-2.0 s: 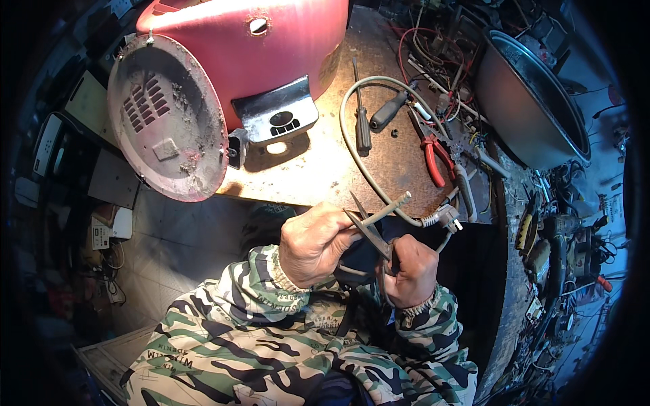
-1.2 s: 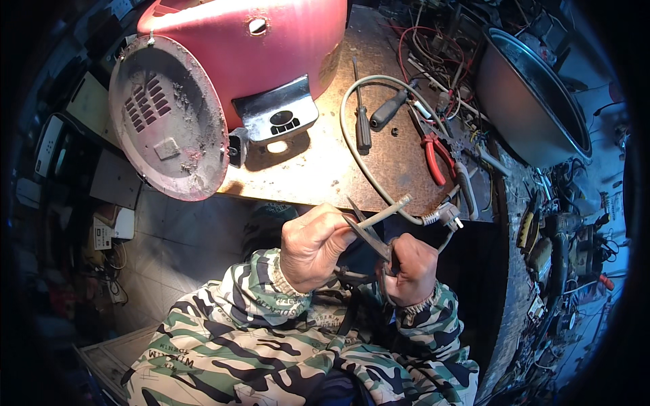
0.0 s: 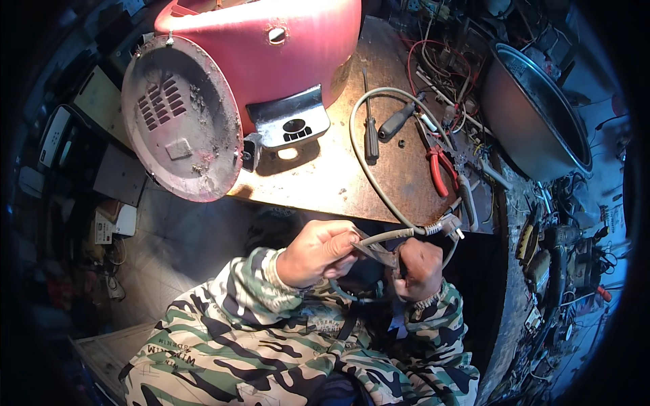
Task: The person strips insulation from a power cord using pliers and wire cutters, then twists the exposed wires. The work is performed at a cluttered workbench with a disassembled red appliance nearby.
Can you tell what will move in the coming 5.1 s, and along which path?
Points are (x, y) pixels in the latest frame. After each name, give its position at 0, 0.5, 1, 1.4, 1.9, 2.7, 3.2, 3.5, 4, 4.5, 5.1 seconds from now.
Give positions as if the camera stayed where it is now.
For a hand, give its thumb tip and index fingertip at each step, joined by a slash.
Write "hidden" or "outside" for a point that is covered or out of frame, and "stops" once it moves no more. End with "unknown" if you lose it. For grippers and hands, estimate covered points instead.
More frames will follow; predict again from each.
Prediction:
left hand: (353, 241)/(364, 249) (357, 247)/(362, 243) (358, 238)/(362, 240) (356, 234)/(361, 231) (359, 241)/(363, 231) (346, 249)/(361, 255) (358, 243)/(358, 234) (355, 238)/(360, 244) (356, 233)/(356, 240) (357, 235)/(353, 225) (342, 251)/(356, 256)
right hand: (394, 269)/(403, 262) (384, 277)/(393, 270) (377, 279)/(384, 278) (377, 268)/(391, 262) (380, 267)/(394, 263) (379, 276)/(395, 268) (380, 273)/(394, 267) (377, 276)/(388, 272) (366, 275)/(373, 284) (364, 272)/(381, 275) (375, 274)/(390, 264)

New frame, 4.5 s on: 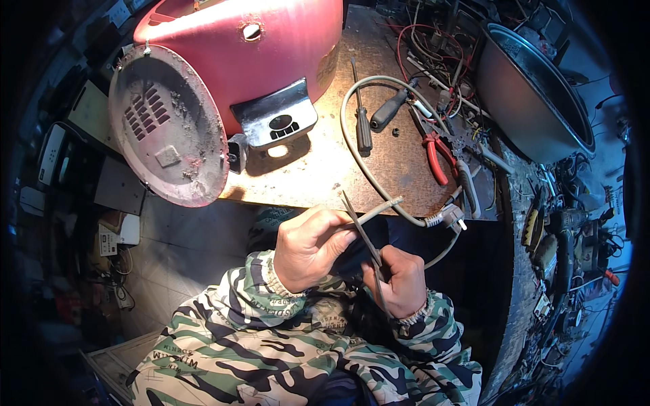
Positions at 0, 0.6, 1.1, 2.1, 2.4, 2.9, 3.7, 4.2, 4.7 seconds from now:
dark metal scissors: (374, 252) (375, 258) (377, 247) (376, 250) (377, 257) (377, 252) (376, 244) (373, 247) (514, 220)
left hand: (354, 231)/(349, 221) (339, 248)/(353, 252) (350, 232)/(350, 225) (359, 243)/(347, 228) (366, 241)/(348, 227) (359, 231)/(343, 227) (341, 225)/(340, 217) (341, 225)/(340, 218) (310, 190)/(306, 187)
right hand: (364, 268)/(382, 270) (376, 269)/(391, 258) (380, 266)/(393, 258) (374, 267)/(391, 266) (366, 273)/(381, 279) (366, 271)/(372, 286) (365, 260)/(393, 262) (361, 263)/(388, 267) (501, 242)/(524, 249)

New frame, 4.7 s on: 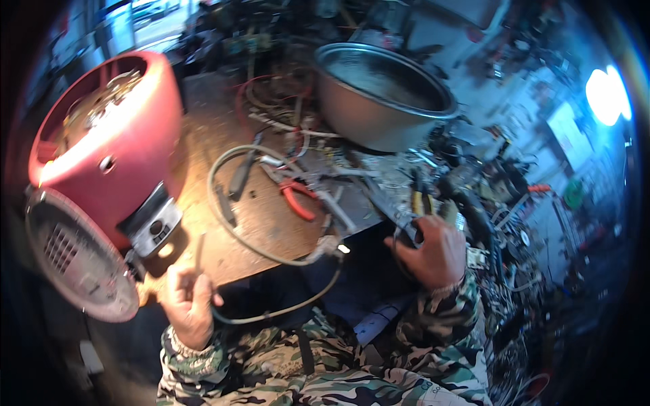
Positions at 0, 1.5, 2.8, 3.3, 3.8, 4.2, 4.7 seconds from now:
grey power cord with plug: (274, 258) (264, 258) (268, 258) (261, 256) (323, 287) (254, 324) (250, 350)
wire stripper with grey handles: (317, 181) (330, 173) (274, 312) (326, 206) (348, 199) (367, 190) (289, 327)
left hand: (203, 274)/(200, 272) (219, 265)/(214, 262) (247, 305)/(246, 298) (239, 250)/(240, 243) (243, 253)/(252, 242) (217, 370)/(220, 360) (202, 335)/(216, 329)
right hand: (392, 240)/(419, 234) (350, 191)/(362, 162) (285, 333)/(285, 294) (324, 225)/(348, 206) (342, 206)/(354, 194) (368, 197)/(381, 181) (298, 329)/(289, 305)

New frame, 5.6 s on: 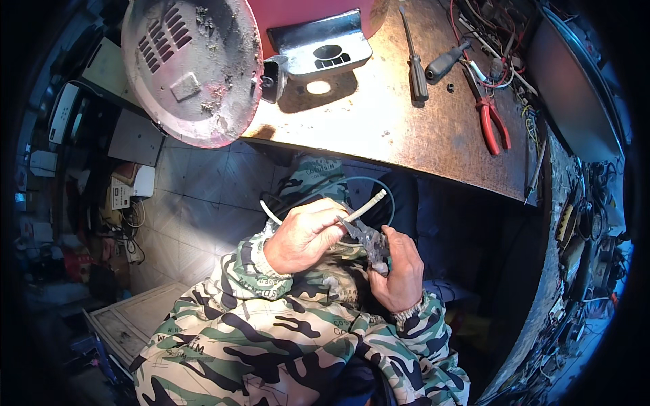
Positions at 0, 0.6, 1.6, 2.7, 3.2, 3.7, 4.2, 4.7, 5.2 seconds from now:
grey power cord with plug: (357, 213) (359, 221) (360, 232) (343, 250) (351, 242) (361, 244) (366, 239) (364, 241) (369, 244)
wire stripper with grey handles: (371, 244) (368, 247) (362, 251) (366, 258) (434, 266) (488, 78) stops
short piece of grey cord sheath: hidden hidden hidden (376, 221) (340, 181) (346, 175) (586, 217) hidden hidden
left hand: (344, 230)/(348, 223) (345, 235)/(350, 231) (352, 260)/(346, 246) (357, 270)/(335, 260) (322, 213)/(333, 221) (345, 217)/(356, 206) (317, 250)/(323, 250) (353, 201)/(363, 192) (367, 220)/(363, 211)
right hand: (377, 262)/(388, 226) (375, 264)/(387, 226) (366, 272)/(376, 231) (365, 290)/(349, 261) (431, 289)/(436, 245) (405, 180)/(418, 154) (569, 207)/(555, 212) (403, 220)/(412, 207) (373, 205)/(375, 206)

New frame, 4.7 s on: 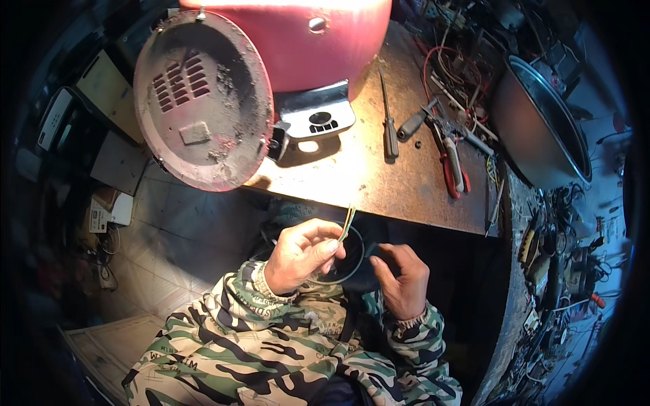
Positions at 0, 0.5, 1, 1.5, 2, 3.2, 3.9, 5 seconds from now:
grey power cord with plug: (345, 276) (348, 279) (332, 243) (340, 245) (342, 269) (372, 156) (376, 256) (384, 265)
wire stripper with grey handles: (450, 134) (450, 134) (450, 134) (450, 134) (450, 134) (453, 138) (421, 224) (397, 220)
left hand: (335, 243)/(343, 235) (347, 259)/(343, 252) (321, 227)/(326, 229) (336, 247)/(343, 243) (337, 265)/(337, 262) (370, 158)/(376, 160) (373, 177)/(382, 174) (377, 185)/(382, 175)
right hand: (377, 259)/(385, 247) (351, 246)/(353, 247) (352, 250)/(352, 249) (343, 254)/(345, 228) (424, 227)/(420, 232) (448, 160)/(466, 132) (413, 251)/(434, 217) (397, 255)/(429, 217)

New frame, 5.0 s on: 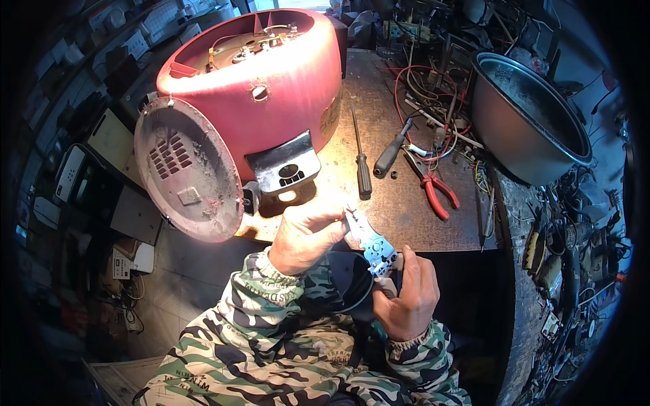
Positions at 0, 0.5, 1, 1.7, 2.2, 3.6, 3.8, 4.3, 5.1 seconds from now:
grey power cord with plug: (364, 296) (363, 297) (362, 298) (347, 305) (349, 294) (357, 292) stops
wire stripper with grey handles: (377, 252) (376, 252) (377, 253) (367, 268) (423, 250) (376, 251) (376, 252) (375, 252) (375, 259)
left hand: (348, 223)/(353, 212) (348, 223)/(354, 215) (349, 226)/(356, 219) (361, 257)/(350, 238) (359, 256)/(324, 244) (352, 226)/(355, 218) (352, 226)/(355, 218) (351, 226)/(354, 218) (370, 255)/(358, 239)
right hand: (386, 285)/(409, 245) (384, 286)/(408, 246) (385, 286)/(406, 249) (366, 292)/(374, 263) (405, 268)/(406, 254) (383, 285)/(409, 242) (383, 286)/(408, 244) (382, 285)/(406, 245) (379, 287)/(390, 254)

